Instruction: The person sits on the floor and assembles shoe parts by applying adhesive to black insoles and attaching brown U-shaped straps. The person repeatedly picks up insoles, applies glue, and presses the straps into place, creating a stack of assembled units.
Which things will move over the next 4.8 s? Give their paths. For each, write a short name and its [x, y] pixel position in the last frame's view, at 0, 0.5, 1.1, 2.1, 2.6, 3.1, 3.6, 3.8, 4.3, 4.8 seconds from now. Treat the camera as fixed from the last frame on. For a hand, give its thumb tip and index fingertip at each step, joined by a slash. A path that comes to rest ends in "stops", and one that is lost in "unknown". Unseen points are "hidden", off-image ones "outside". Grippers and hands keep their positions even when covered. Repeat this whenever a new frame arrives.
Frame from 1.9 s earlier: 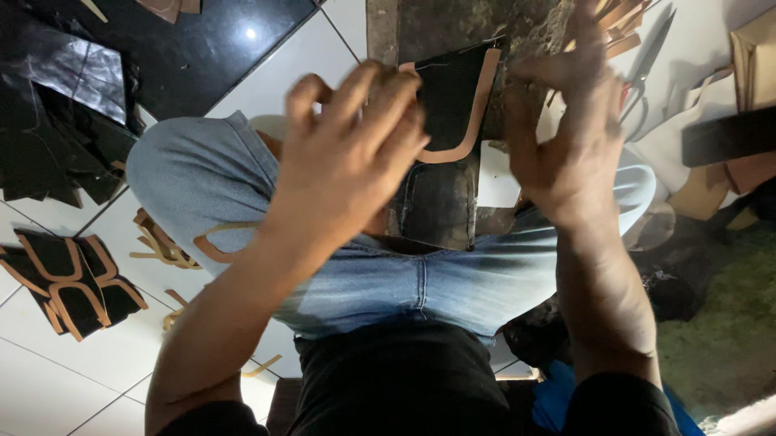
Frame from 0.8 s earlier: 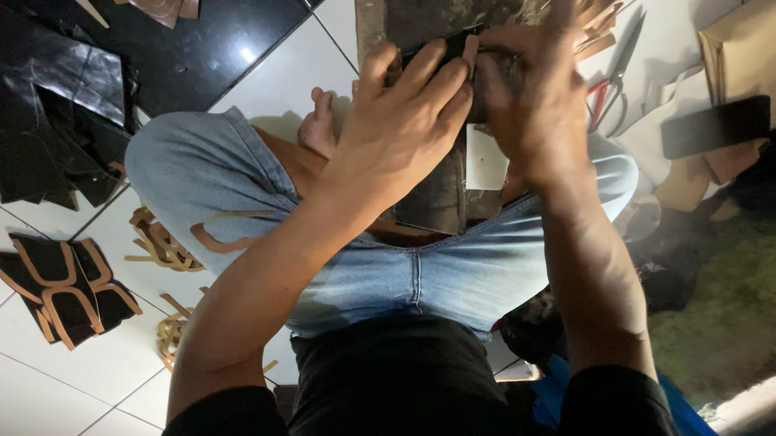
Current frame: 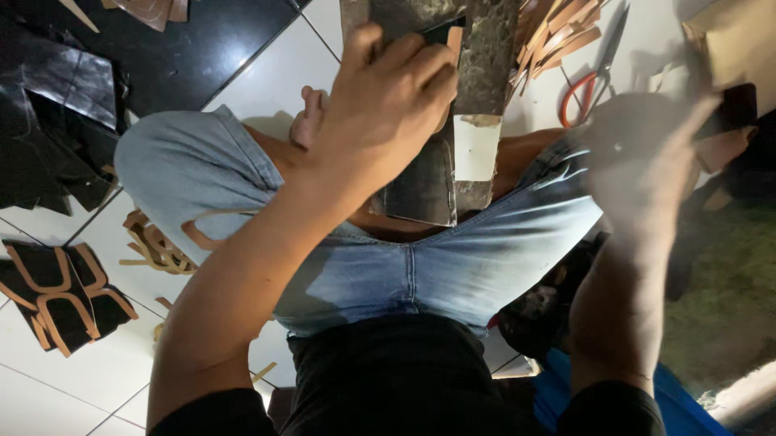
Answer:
thin brown U-shaped strap: [211, 226] [208, 230] [205, 235] [132, 211] [132, 211] [132, 211] hidden hidden hidden hidden
left hand: [441, 93]/[441, 78] [260, 180]/[250, 162] [174, 223]/[150, 221] [159, 279]/[154, 279] [224, 323]/[212, 318] [216, 331]/[214, 326] [222, 315]/[207, 305] [235, 315]/[223, 300] [213, 317]/[210, 307] [267, 380]/[273, 352]
right hand: [614, 113]/[649, 67] [563, 157]/[614, 122] [520, 192]/[548, 164] [546, 174]/[551, 145] [520, 187]/[511, 152] [524, 186]/[515, 147] [532, 180]/[530, 149] [533, 204]/[548, 173] [525, 192]/[533, 161] [379, 288]/[384, 259]

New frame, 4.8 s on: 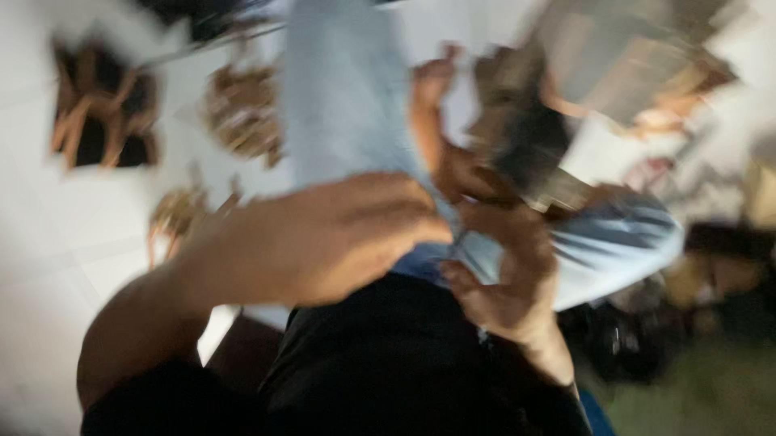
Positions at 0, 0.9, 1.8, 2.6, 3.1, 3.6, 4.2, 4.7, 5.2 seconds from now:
short brown U-shaped strap: hidden [530, 182] [525, 178] [534, 177] [562, 170] [540, 186] [531, 189] [529, 188] [552, 177]
left hand: [410, 267]/[443, 242] [525, 164]/[525, 148] [518, 155]/[510, 138] [545, 161]/[556, 146] [551, 164]/[573, 147] [553, 167]/[577, 156] [548, 197]/[557, 171] [537, 178]/[555, 170] [538, 200]/[558, 166]
right hand: [484, 256]/[537, 226] [565, 193]/[625, 161] [555, 184]/[622, 156] [550, 188]/[620, 158] [527, 254]/[589, 232] [513, 252]/[564, 233] [512, 250]/[568, 233] [515, 241]/[566, 228] [556, 241]/[638, 241]

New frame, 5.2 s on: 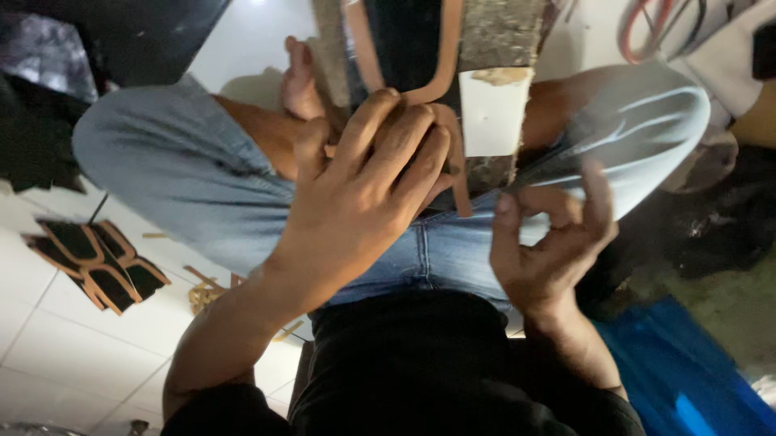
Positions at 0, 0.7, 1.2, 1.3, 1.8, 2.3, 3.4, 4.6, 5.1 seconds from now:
black insole piece: [410, 87] [410, 87] [410, 87] [410, 87] [410, 87] [410, 87] [410, 87] [418, 85] [441, 194]
long brown U-shaped strap: [404, 46] [404, 46] [404, 46] [404, 46] [404, 46] [404, 46] [404, 46] [410, 26] [443, 156]
short brown U-shaped strap: [439, 145] [372, 155] [359, 149] [360, 148] [360, 143] [376, 139] [414, 134] [427, 143] [439, 240]
left hand: [439, 182]/[429, 140] [365, 224]/[340, 203] [374, 221]/[344, 199] [373, 219]/[345, 198] [359, 210]/[361, 197] [367, 209]/[355, 209] [386, 174]/[386, 126] [382, 222]/[401, 201] [414, 231]/[416, 246]
right hand: [507, 193]/[600, 162] [394, 149]/[378, 96] [375, 141]/[355, 113] [373, 142]/[352, 111] [346, 164]/[328, 96] [377, 155]/[366, 102] [457, 168]/[478, 122] [481, 205]/[533, 142] [477, 224]/[527, 156]

